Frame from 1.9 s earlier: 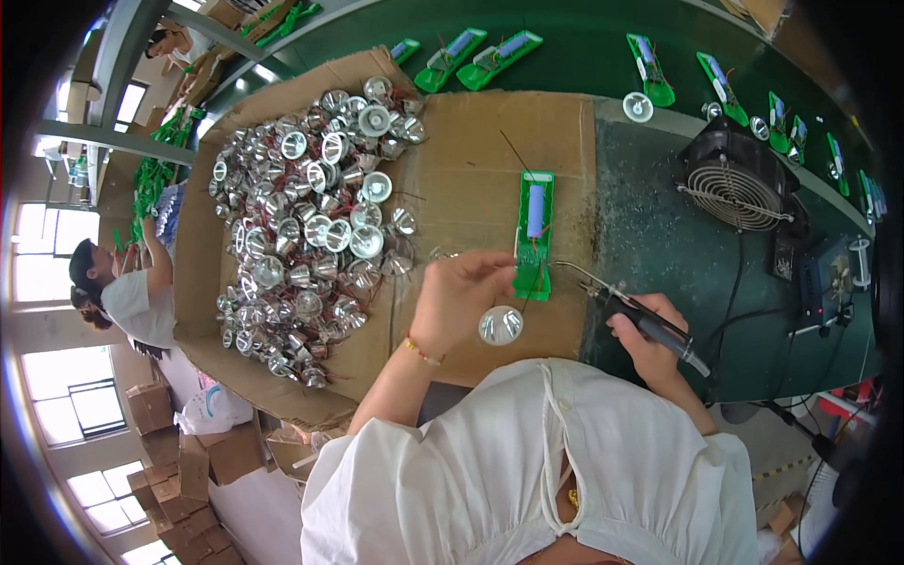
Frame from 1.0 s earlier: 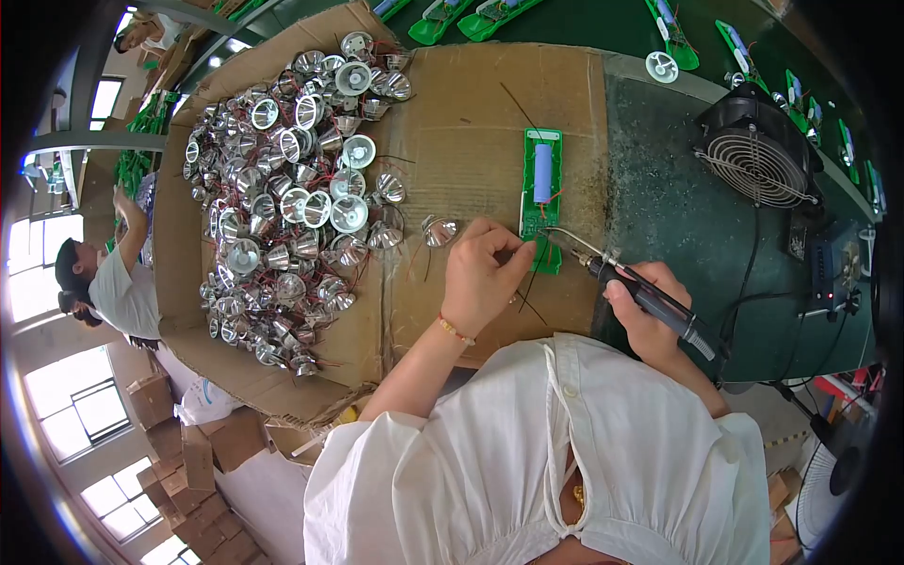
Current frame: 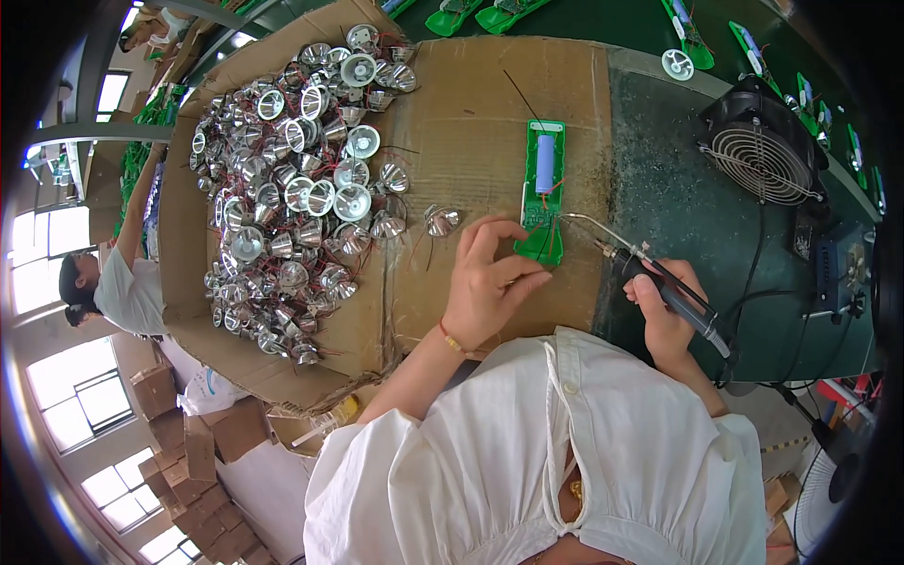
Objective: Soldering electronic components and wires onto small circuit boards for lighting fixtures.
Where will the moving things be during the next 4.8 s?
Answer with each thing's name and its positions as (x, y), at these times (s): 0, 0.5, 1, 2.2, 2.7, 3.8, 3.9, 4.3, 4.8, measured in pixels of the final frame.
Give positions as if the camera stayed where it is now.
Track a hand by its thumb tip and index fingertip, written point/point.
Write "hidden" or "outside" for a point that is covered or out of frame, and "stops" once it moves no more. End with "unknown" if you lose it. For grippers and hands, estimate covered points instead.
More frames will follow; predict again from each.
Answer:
soldering iron with solder feeder: (670, 295) (655, 280) (657, 274) (689, 279) (682, 292) (699, 286) (698, 289) (691, 292) (660, 310)
green lamp housing with battery and board: (542, 192) (542, 192) (542, 192) (594, 96) (652, 15) stops
green lamp housing with battery and board: (508, 11) (508, 11) (508, 11) (508, 11) outside (547, 197) stops
silver reflector cup with wires: hidden (510, 284) (509, 284) (588, 168) (627, 39) stops
silver reflector cup with wires: (442, 220) (442, 220) (442, 220) (442, 220) (442, 220) (442, 220) (442, 220) (449, 202) (490, 295)
left hand: (537, 279)/(537, 261) (528, 236)/(517, 239) (528, 236)/(517, 239) (556, 139)/(546, 148) (559, 33)/outside (407, 215)/(416, 213) (410, 217)/(421, 225) (421, 189)/(426, 202) (507, 246)/(503, 246)
right hand: (640, 277)/(646, 264) (617, 259)/(622, 252) (617, 257)/(621, 249) (658, 254)/(664, 250) (646, 268)/(656, 261) (669, 258)/(672, 250) (668, 261)/(672, 254) (661, 268)/(666, 260) (621, 296)/(632, 284)

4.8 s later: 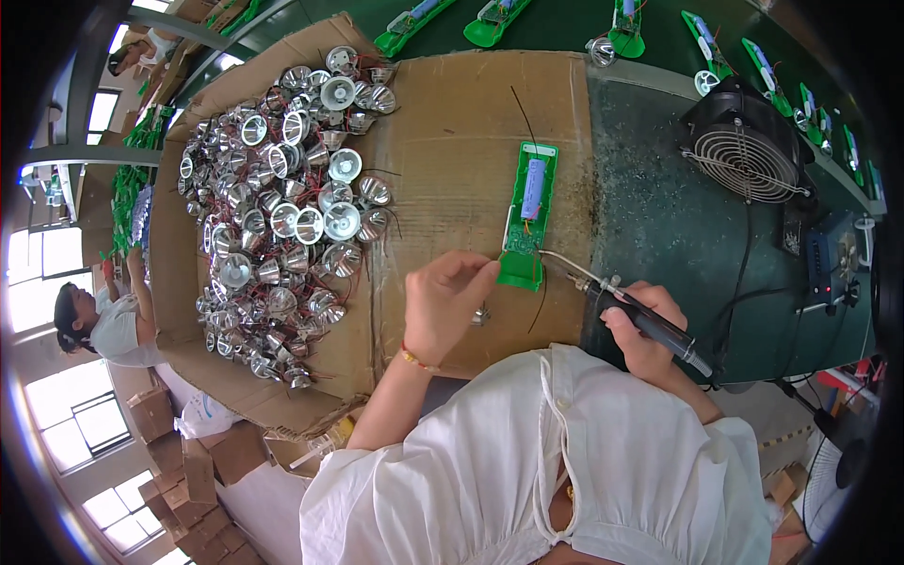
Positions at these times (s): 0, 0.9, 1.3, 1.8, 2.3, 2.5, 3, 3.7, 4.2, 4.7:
soldering iron with solder feeder: (650, 321) (638, 317) (653, 312) (652, 312) (639, 299) (643, 296) (663, 303) (682, 292) stops
green lamp housing with battery and board: (496, 18) (496, 18) (496, 18) (496, 18) (496, 18) (496, 18) (496, 18) (496, 18) (558, 44) (547, 173)
silver reflector cup with wires: (479, 314) (489, 271) (487, 271) (485, 301) hidden hidden hidden (621, 40) stops
left hand: (494, 265)/(490, 265) (513, 260)/(505, 260) (513, 258)/(505, 259) (496, 253)/(492, 242) (512, 252)/(503, 255) (512, 252)/(504, 255) (510, 252)/(503, 253) (580, 36)/(568, 34) (552, 110)/(564, 77) (358, 65)/(326, 55)
right hand: (610, 309)/(621, 297) (601, 302)/(615, 291) (618, 296)/(627, 284) (612, 296)/(620, 284) (599, 282)/(607, 275) (603, 279)/(608, 272) (626, 282)/(632, 271) (654, 269)/(659, 264) (655, 270)/(659, 264) (660, 265)/(664, 258)

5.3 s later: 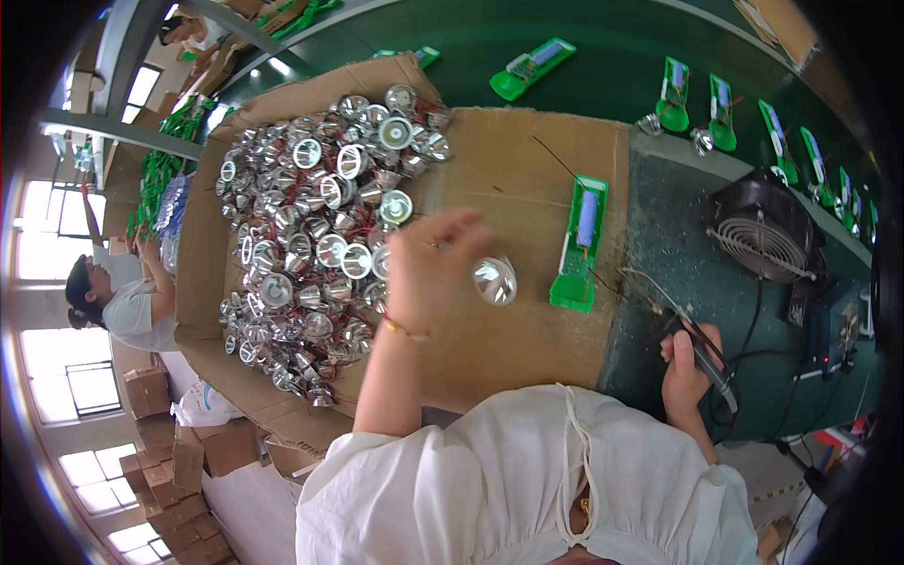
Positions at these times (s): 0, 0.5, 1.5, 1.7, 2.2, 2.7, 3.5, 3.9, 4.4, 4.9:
soldering iron with solder feeder: (701, 356) (670, 352) (679, 351) (679, 352) (680, 357) (672, 344) (677, 343) (693, 348) (690, 343) (697, 334)
green lamp housing with battery and board: (581, 243) (581, 243) (581, 243) (581, 243) (581, 243) (581, 243) (581, 243) (582, 244) (666, 100) (666, 100)
green lamp housing with battery and board: (533, 68) (533, 68) (533, 68) (533, 68) (533, 68) (533, 68) (533, 68) (533, 68) (597, 62) (573, 124)
silver reflector cup with wires: (494, 280) (567, 330) (570, 333) (570, 331) (570, 331) (537, 322) (540, 320) (543, 320) (630, 122) (630, 122)
left hand: (479, 230)/(476, 223) (562, 285)/(553, 283) (566, 288)/(551, 288) (554, 282)/(543, 276) (530, 285)/(528, 284) (553, 272)/(545, 277) (558, 271)/(548, 278) (554, 270)/(544, 275) (587, 77)/(580, 62) (553, 232)/(547, 213)
right hand: (681, 330)/(683, 323) (638, 331)/(650, 324) (650, 329)/(657, 319) (648, 332)/(655, 324) (652, 335)/(658, 325) (638, 322)/(646, 313) (645, 318)/(651, 310) (668, 321)/(671, 314) (665, 317)/(670, 313) (676, 311)/(677, 305)

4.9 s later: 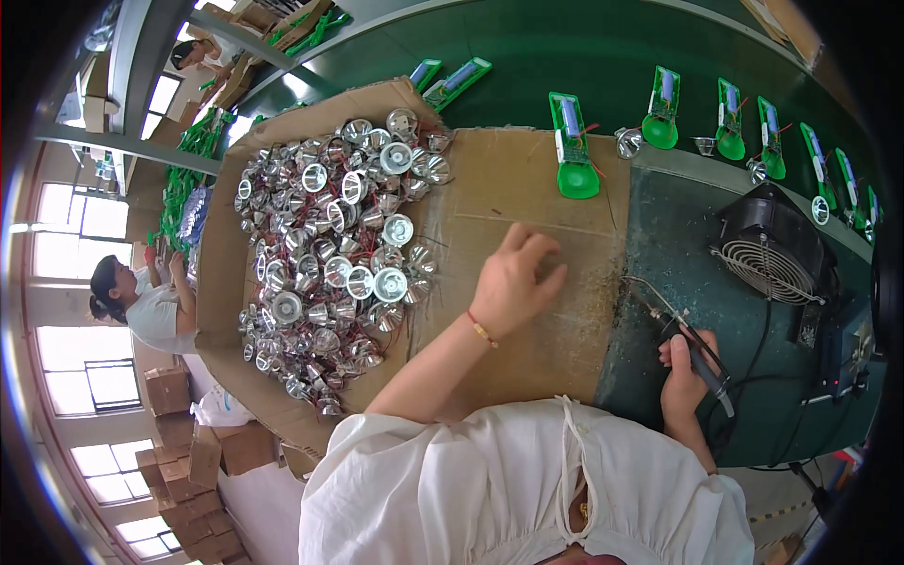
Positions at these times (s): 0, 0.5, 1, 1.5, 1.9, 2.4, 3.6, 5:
soldering iron with solder feeder: (698, 359) (692, 362) (700, 359) (703, 360) (691, 383) (634, 411) (647, 408) (633, 394)
green lamp housing with battery and board: (572, 144) (565, 146) (544, 292) (545, 310) stops
silver reflector cup with wires: hidden hidden hidden hidden (426, 286) hidden hidden (511, 385)
left hand: (551, 254)/(546, 235) (590, 123)/(541, 89) (571, 263)/(564, 205) (370, 195)/(364, 170) (413, 246)/(414, 243) (525, 349)/(519, 348) (527, 348)/(520, 348) (523, 342)/(516, 344)
right hand: (677, 334)/(680, 327) (666, 338)/(672, 332) (676, 334)/(679, 327) (682, 331)/(683, 325) (667, 358)/(671, 347) (599, 396)/(613, 384) (611, 389)/(623, 376) (597, 377)/(606, 368)

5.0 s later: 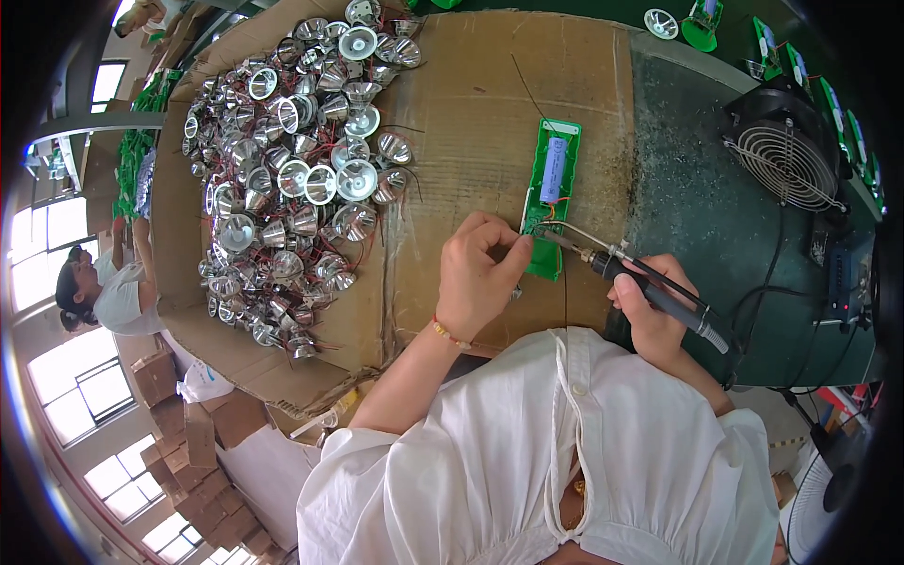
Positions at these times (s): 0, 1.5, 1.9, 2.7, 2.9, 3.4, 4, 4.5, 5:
soldering iron with solder feeder: (661, 295) (710, 285) (708, 282) (707, 275) (710, 281) stops
green lamp housing with battery and board: (549, 195) (616, 16) outside stops
green lamp housing with battery and board: outside outside outside (531, 29) (507, 12) (539, 166) stops
silver reflector cup with wires: (514, 292) (576, 101) (577, 6) (577, 6) (577, 6) (577, 6) (606, 10) (637, 7) (637, 7)
small white plastic piece: hidden hidden hidden hidden hidden hidden hidden (532, 16) (512, 22)
left hand: (524, 239)/(516, 243) (577, 58)/(567, 57) (490, 9)/outside (560, 0)/outside outside (554, 24)/outside (583, 6)/(593, 7) (537, 5)/outside (512, 9)/outside
right hand: (619, 275)/(627, 266) (677, 249)/(681, 243) (675, 251)/(681, 246) (681, 246)/(685, 243) stops

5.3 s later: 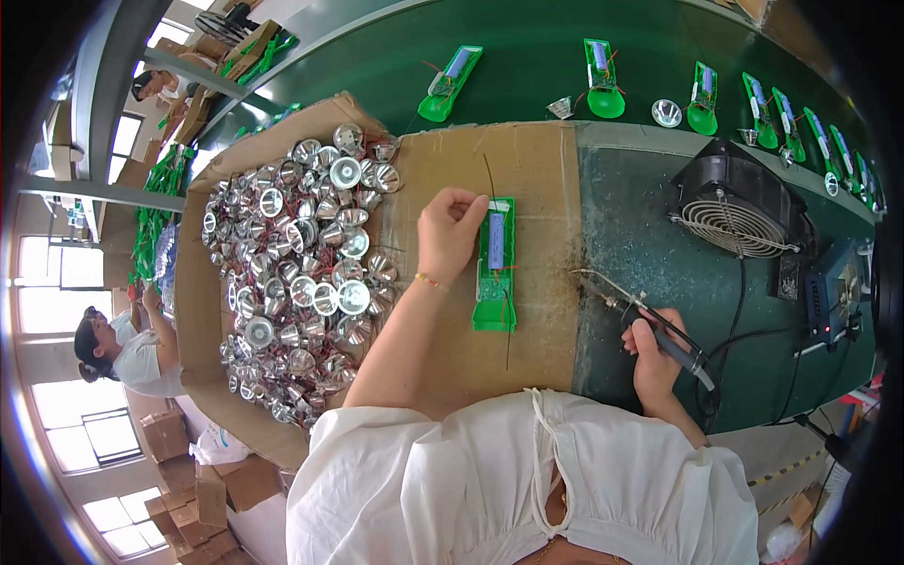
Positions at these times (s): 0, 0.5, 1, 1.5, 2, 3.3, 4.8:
soldering iron with solder feeder: (673, 346) (674, 342) (683, 351) (668, 375) (616, 379) (631, 379) (611, 361)
silver reflector cup with wires: hidden hidden hidden (460, 291) (421, 279) stops
left hand: (480, 195)/(476, 200) (493, 191)/(479, 198) (431, 253)/(424, 233) (426, 280)/(432, 276) (497, 332)/(488, 330) (500, 339)/(490, 331) (487, 326)/(482, 330)

